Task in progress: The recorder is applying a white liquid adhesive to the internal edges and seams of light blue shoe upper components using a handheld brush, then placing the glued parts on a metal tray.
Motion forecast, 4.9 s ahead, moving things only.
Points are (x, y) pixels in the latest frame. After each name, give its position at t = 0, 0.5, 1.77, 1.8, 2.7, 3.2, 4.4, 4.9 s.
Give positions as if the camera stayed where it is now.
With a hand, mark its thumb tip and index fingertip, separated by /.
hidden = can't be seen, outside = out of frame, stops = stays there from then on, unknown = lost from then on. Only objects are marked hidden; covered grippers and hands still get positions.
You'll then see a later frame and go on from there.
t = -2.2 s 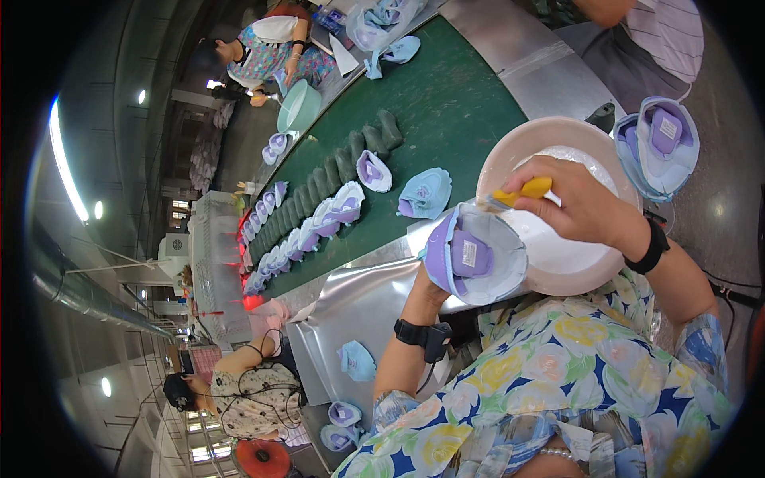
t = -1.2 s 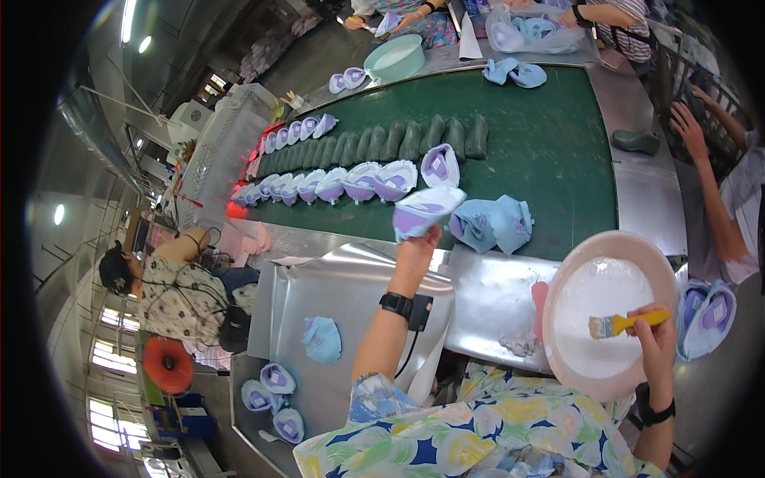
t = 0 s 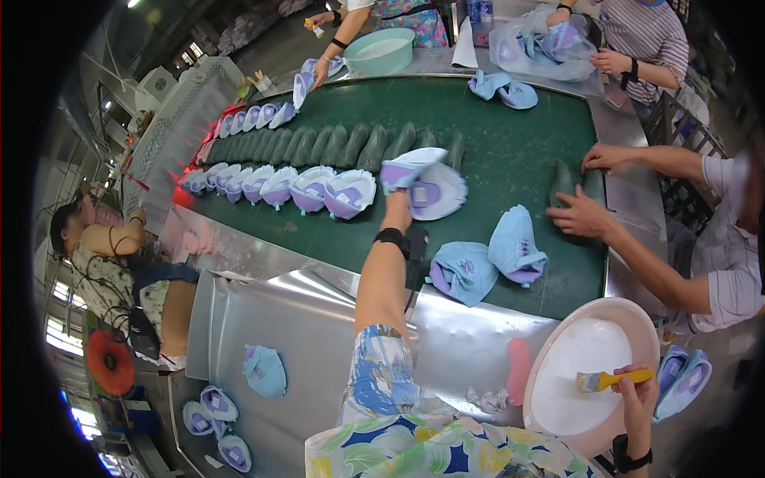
yellow-handled glue brush: (613, 379) (610, 382) (617, 389) (618, 390) (613, 383) (565, 398) (622, 387) (632, 420)
blue and purple shoe upper: (412, 167) (398, 199) (398, 214) stops
blue and purple shoe upper: (516, 245) (516, 245) (516, 245) (516, 245) (520, 252) (514, 285) (631, 407) (585, 426)
left hand: (403, 179)/(406, 174) (390, 214)/(384, 202) (354, 238)/(353, 241) (357, 223)/(358, 230) (501, 250)/(518, 235) (460, 283)/(482, 263) (568, 369)/(588, 357) (562, 370)/(571, 375)
right hand: (626, 377)/(629, 370) (623, 382)/(625, 373) (628, 390)/(630, 381) (629, 390)/(632, 381) (622, 385)/(624, 379) (565, 406)/(569, 396) (635, 384)/(629, 374) (622, 430)/(637, 421)

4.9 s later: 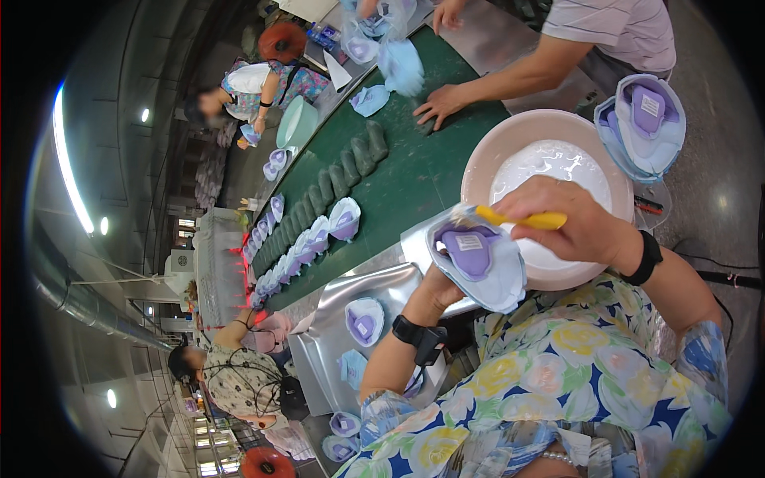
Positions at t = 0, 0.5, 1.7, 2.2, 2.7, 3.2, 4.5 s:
yellow-handled glue brush: (508, 219) (502, 187) (558, 188) (559, 185) (567, 196) (544, 131) (529, 188)
blue and purple shoe upper: (476, 257) (481, 248) (366, 192) (360, 194) stops
blue and purple shoe upper: hidden (425, 178) (425, 178) (439, 214) (452, 238) (475, 204) (506, 234)
left hand: (460, 227)/(490, 225) (453, 225)/(473, 211) (359, 208)/(347, 205) (429, 229)/(430, 211) (443, 245)/(444, 225) (465, 202)/(458, 180) (483, 212)/(509, 205)
right hand: (517, 236)/(512, 215) (497, 197)/(501, 187) (568, 187)/(563, 177) (564, 185)/(565, 177) (571, 202)/(568, 190) (538, 139)/(543, 127) (530, 200)/(525, 188)

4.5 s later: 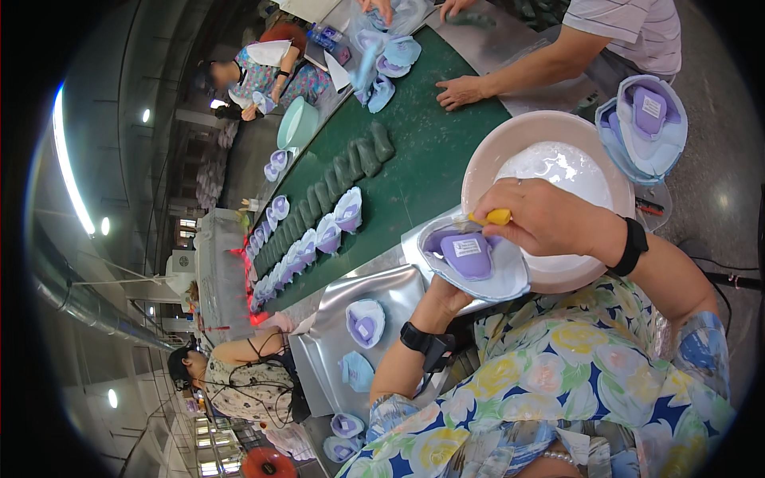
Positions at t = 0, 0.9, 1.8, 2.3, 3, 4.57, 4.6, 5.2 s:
yellow-handled glue brush: (490, 217) (517, 197) (523, 238) (545, 152) (542, 195) (538, 210) (543, 211) (554, 191)
blue and purple shoe upper: (475, 257) (424, 211) (358, 206) stops
blue and purple shoe upper: hidden hidden (425, 198) (447, 229) (456, 196) (506, 265) (503, 268) (468, 231)
left hand: (455, 232)/(482, 225) (402, 224)/(402, 213) (429, 206)/(433, 185) (436, 223)/(428, 196) (433, 205)/(411, 181) (470, 229)/(493, 213) (469, 229)/(491, 213) (446, 226)/(449, 208)
right hand: (491, 230)/(486, 218) (528, 205)/(521, 190) (527, 244)/(526, 235) (551, 154)/(552, 142) (538, 189)/(546, 183) (540, 219)/(538, 208) (543, 218)/(541, 208) (563, 199)/(559, 185)

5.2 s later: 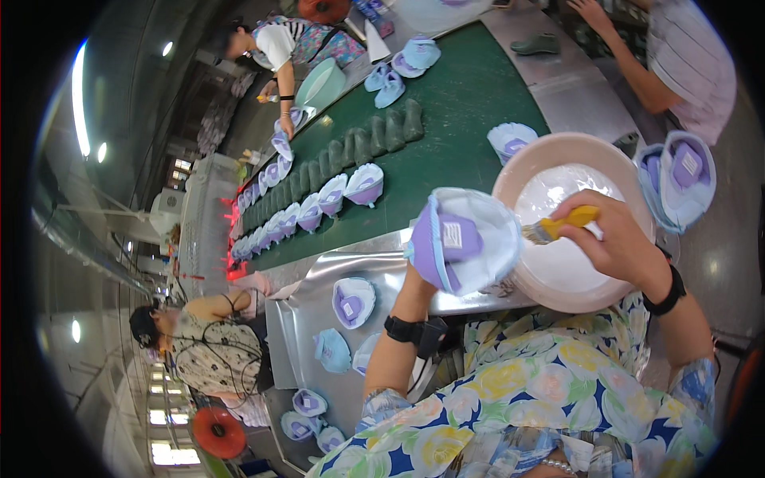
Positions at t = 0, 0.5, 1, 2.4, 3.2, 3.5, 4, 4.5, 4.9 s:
yellow-handled glue brush: (561, 223) (572, 232) (566, 238) (587, 247) (612, 256) (603, 250) (550, 243) (607, 189) (604, 197)
blue and purple shoe upper: (464, 239) (387, 172) (381, 174) stops
blue and purple shoe upper: (439, 214) (439, 214) (446, 207) (354, 331) stops
blue and purple shoe upper: hidden (432, 100) (432, 100) (371, 203) (369, 297) stops
blue and purple shoe upper: hidden hidden (477, 125) (477, 125) (444, 156) (448, 250) (454, 242) (491, 238) (525, 212)
left hand: (442, 228)/(448, 210) (375, 190)/(372, 190) (453, 227)/(445, 204) (406, 222)/(407, 195) (430, 152)/(432, 141) (439, 218)/(443, 211) (441, 243)/(440, 222) (469, 216)/(475, 199) (504, 206)/(487, 173)
right hand: (567, 234)/(567, 219) (581, 235)/(580, 224) (573, 242)/(575, 232) (596, 248)/(596, 237) (621, 257)/(624, 248) (612, 251)/(613, 239) (549, 251)/(549, 240) (612, 198)/(610, 183) (601, 198)/(607, 185)

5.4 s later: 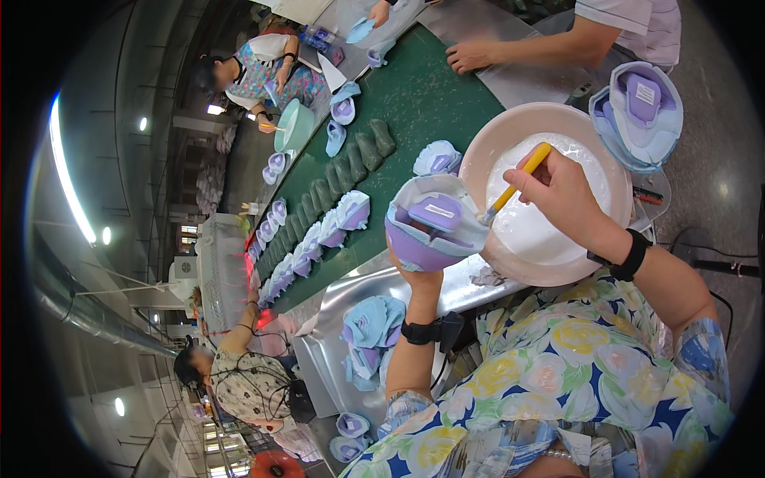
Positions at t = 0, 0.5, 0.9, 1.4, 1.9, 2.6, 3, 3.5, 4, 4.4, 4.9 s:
yellow-handled glue brush: (514, 184) (515, 190) (512, 209) (531, 191) (507, 197) (507, 172) (518, 150) (509, 172) (553, 160) (576, 163) (560, 164)
blue and purple shoe upper: (438, 160) (438, 160) (438, 160) (438, 160) (438, 160) (438, 160) (438, 160) (438, 160) (438, 160) (438, 160) (449, 204)
blue and purple shoe upper: (435, 222) (440, 218) (456, 216) (476, 261) (478, 264) (496, 242) (486, 222) (498, 227) (406, 199) (377, 191) (377, 191)
left hand: (412, 235)/(395, 211) (423, 235)/(406, 213) (432, 220)/(432, 202) (479, 237)/(494, 215) (451, 230)/(480, 212) (477, 217)/(498, 200) (451, 201)/(463, 186) (465, 201)/(472, 186) (399, 214)/(397, 208) (389, 214)/(385, 220) (473, 227)/(471, 200)
right hand: (511, 176)/(522, 171) (511, 178)/(518, 178) (521, 213)/(504, 200) (531, 213)/(523, 195) (508, 210)/(500, 197) (512, 183)/(510, 171) (531, 161)/(525, 145) (529, 187)/(517, 173) (565, 164)/(557, 152) (585, 160)/(579, 152) (562, 164)/(562, 157)

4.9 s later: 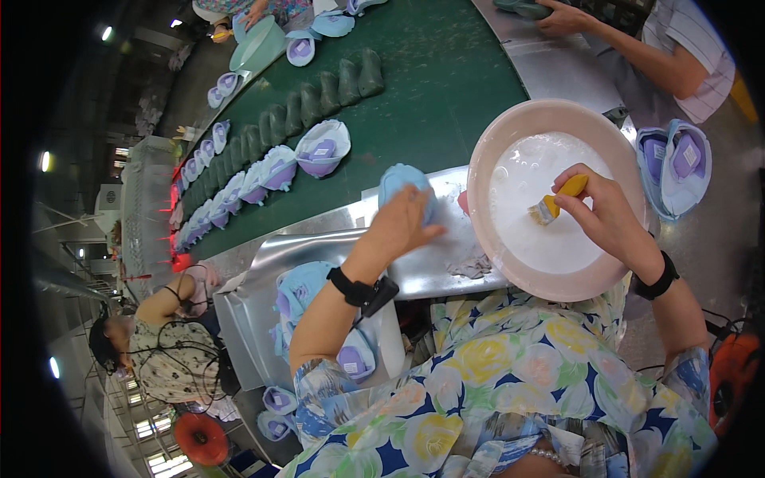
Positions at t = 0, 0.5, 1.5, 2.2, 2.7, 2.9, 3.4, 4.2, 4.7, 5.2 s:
yellow-handled glue brush: (558, 200) (573, 206) (580, 186) (601, 229) (603, 210) (596, 198) (609, 202) (597, 181) (598, 183) (628, 224)
blue and purple shoe upper: (406, 194) (405, 219) (475, 186) (491, 243) (491, 227) (501, 228) (385, 165) (371, 143) (359, 142) (345, 142)
blue and purple shoe upper: (304, 290) (304, 290) (304, 290) (304, 290) (304, 290) (304, 290) (304, 290) (304, 290) (304, 290) (337, 284)
blue and purple shoe upper: (323, 147) (323, 147) (323, 147) (323, 147) (323, 147) (323, 147) (323, 147) (321, 154) (303, 155) (303, 155)
left hand: (426, 223)/(430, 192) (402, 228)/(412, 208) (465, 193)/(447, 160) (492, 210)/(513, 205) (482, 217)/(492, 193) (495, 209)/(502, 181) (377, 180)/(376, 171) (329, 167)/(327, 176) (364, 134)/(319, 144) (319, 280)/(296, 278)
right hand: (561, 201)/(563, 193) (576, 216)/(576, 204) (588, 174)/(586, 176) (597, 250)/(605, 229) (603, 220)/(600, 205) (602, 218)/(601, 200) (619, 207)/(618, 195) (611, 177)/(608, 169) (613, 179)/(609, 167) (648, 218)/(641, 203)

